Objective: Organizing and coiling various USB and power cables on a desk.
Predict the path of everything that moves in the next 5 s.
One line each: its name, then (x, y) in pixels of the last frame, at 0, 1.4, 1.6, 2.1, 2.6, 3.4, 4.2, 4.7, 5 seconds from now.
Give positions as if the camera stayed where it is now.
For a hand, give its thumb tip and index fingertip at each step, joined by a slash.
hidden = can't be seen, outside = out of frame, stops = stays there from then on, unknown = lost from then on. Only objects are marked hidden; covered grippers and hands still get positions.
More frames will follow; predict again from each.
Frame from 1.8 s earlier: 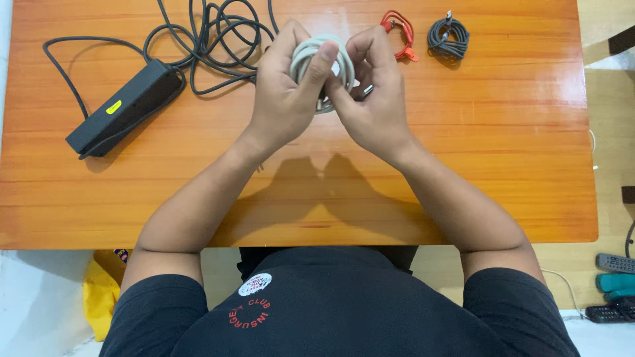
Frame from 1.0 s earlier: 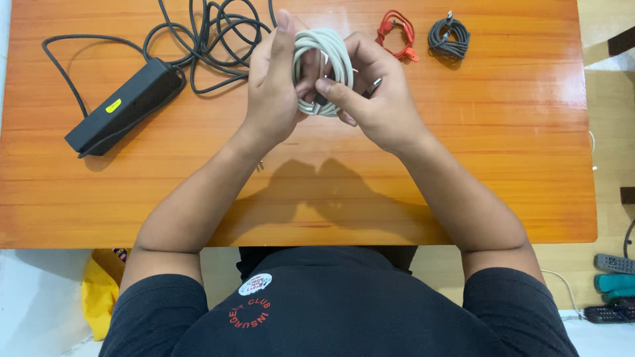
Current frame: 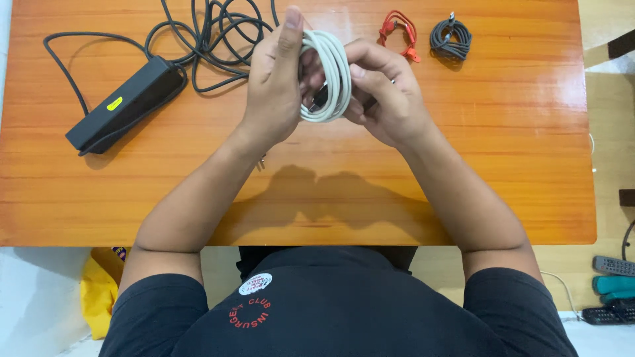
white USB cable with black plugs: (323, 76) (302, 52) (318, 72) (325, 87) (335, 92) (333, 92) (322, 86) (321, 76) (317, 65)
left hand: (287, 17)/(307, 61) (276, 1)/(286, 36) (301, 27)/(299, 59) (289, 38)/(313, 72) (323, 73)/(323, 75) (342, 89)/(324, 55) (329, 54)/(315, 57) (332, 47)/(316, 49) (326, 36)/(313, 38)
right hand: (356, 68)/(336, 68) (349, 82)/(357, 75) (345, 81)/(339, 72) (330, 89)/(357, 53) (332, 105)/(338, 78) (346, 104)/(364, 55) (376, 34)/(388, 24) (355, 47)/(373, 33) (360, 49)/(358, 26)

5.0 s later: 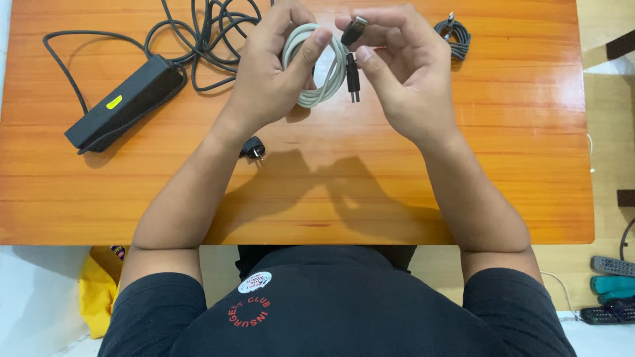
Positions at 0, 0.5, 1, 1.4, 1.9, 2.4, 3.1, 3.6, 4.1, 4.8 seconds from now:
white USB cable with black plugs: (317, 64) (328, 85) (323, 78) (331, 77) (327, 74) (345, 76) (325, 95) (306, 85) (316, 85) (334, 72)
left hand: (326, 36)/(313, 38) (338, 67)/(336, 61) (340, 67)/(336, 53) (354, 85)/(344, 62) (341, 58)/(334, 42) (358, 88)/(353, 52) (318, 76)/(317, 62) (274, 10)/(287, 32) (291, 10)/(299, 28) (313, 28)/(312, 33)
right hand: (360, 49)/(358, 26) (351, 57)/(351, 9) (352, 67)/(358, 59) (379, 78)/(384, 68) (334, 86)/(351, 48) (347, 76)/(369, 64) (363, 81)/(338, 87) (341, 97)/(335, 94) (352, 97)/(342, 93) (335, 77)/(339, 63)

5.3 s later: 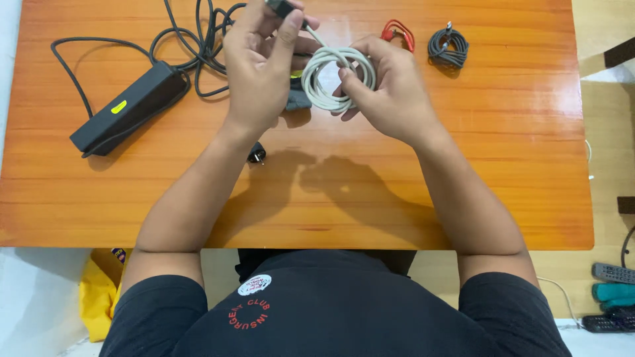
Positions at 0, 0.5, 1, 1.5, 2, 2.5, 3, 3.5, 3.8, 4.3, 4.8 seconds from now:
white USB cable with black plugs: (338, 79) (348, 69) (325, 90) (333, 97) (338, 116) (351, 99) (339, 127) (335, 107) (337, 116) (349, 130) (352, 136)
left hand: (298, 19)/(302, 12) (341, 70)/(348, 46) (331, 88)/(322, 65) (328, 87)/(321, 71) (298, 127)/(313, 116) (323, 112)/(325, 119) (299, 132)/(282, 132) (305, 116)/(324, 94) (332, 113)/(325, 109) (351, 130)/(336, 114) (355, 129)/(348, 115)
right hand: (340, 72)/(339, 64) (353, 58)/(351, 50) (330, 88)/(331, 72) (340, 95)/(340, 88) (351, 98)/(353, 119) (349, 71)/(358, 93) (352, 91)/(384, 121) (346, 80)/(365, 112) (347, 96)/(348, 112) (351, 130)/(357, 115) (351, 133)/(360, 114)

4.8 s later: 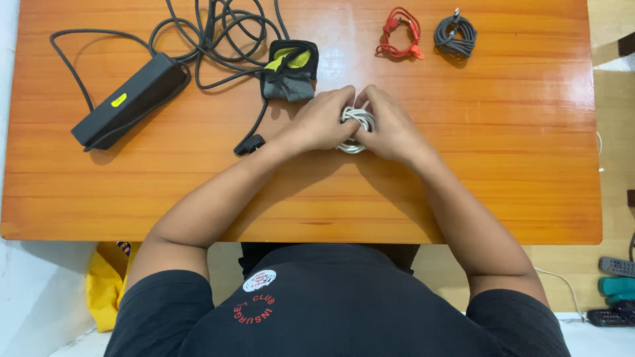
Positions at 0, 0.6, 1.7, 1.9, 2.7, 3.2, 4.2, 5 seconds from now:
white USB cable with black plugs: (354, 129) (349, 118) (360, 93) (354, 75) (357, 36) stops
gray and yellow microfiber cloth: (290, 70) (290, 70) (290, 70) (290, 70) (290, 70) (290, 70) (290, 70) (291, 50)
left hand: (357, 122)/(350, 108) (354, 112)/(336, 91) (353, 111)/(352, 93) (337, 85)/(342, 74) (330, 88)/(323, 68) (328, 92)/(323, 64) (328, 93)/(323, 65) (301, 78)/(305, 54)
right hand: (353, 126)/(363, 107) (355, 113)/(363, 97) (362, 116)/(372, 87) (365, 100)/(373, 76) (350, 89)/(350, 57) (346, 92)/(348, 56) (361, 77)/(365, 41) (355, 90)/(356, 56)

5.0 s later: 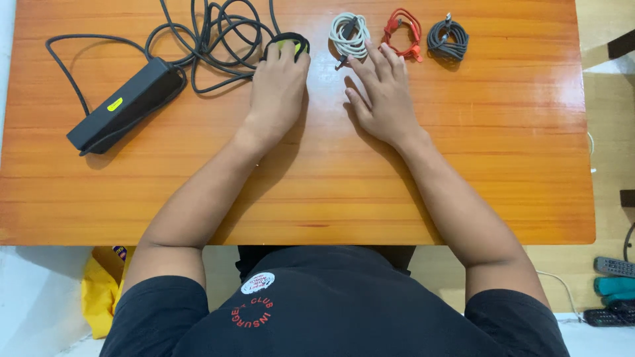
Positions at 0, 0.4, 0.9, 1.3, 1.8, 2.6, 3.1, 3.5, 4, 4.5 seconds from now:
gray and yellow microfiber cloth: (284, 55) (347, 105) (354, 118) (347, 129) (325, 203) (337, 187) (344, 178) stops
left hand: (296, 82)/(300, 59) (356, 103)/(355, 79) (350, 114)/(355, 86) (319, 103)/(307, 102) (319, 181)/(313, 166) (273, 154)/(271, 149) (290, 187)/(292, 179) (287, 201)/(289, 191) (283, 206)/(283, 198) (335, 182)/(337, 150)
right hand: (349, 93)/(350, 60) (336, 124)/(350, 60) (367, 126)/(364, 54) (370, 117)/(339, 89) (331, 192)/(337, 161) (390, 169)/(393, 165) (383, 191)/(394, 180) (388, 206)/(387, 195) (390, 215)/(389, 208) (341, 182)/(339, 153)

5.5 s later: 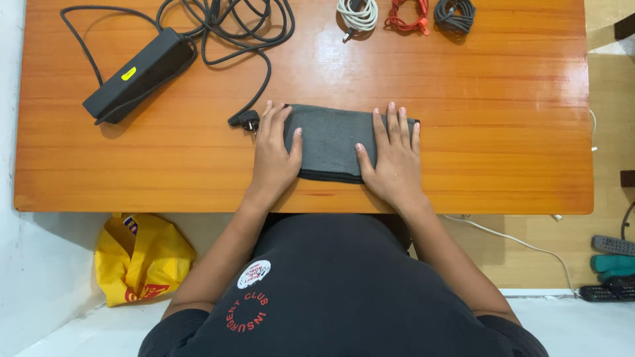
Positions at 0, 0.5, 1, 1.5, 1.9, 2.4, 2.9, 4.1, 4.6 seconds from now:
gray and yellow microfiber cloth: (342, 143) (346, 144) (349, 143) (379, 145) (383, 148) (385, 147) (382, 148) (385, 144) (372, 151)
left hand: (298, 130)/(288, 107) (295, 127)/(287, 106) (304, 122)/(291, 105) (379, 131)/(381, 113) (382, 151)/(392, 130) (394, 165)/(406, 130) (374, 139)/(367, 100) (356, 179)/(361, 168) (355, 159)/(351, 143)
right hand: (359, 147)/(378, 112) (359, 148)/(373, 112) (340, 152)/(355, 110) (380, 140)/(376, 129) (398, 142)/(396, 137) (403, 138)/(422, 123) (380, 135)/(386, 106) (354, 206)/(366, 150) (390, 163)/(392, 150)

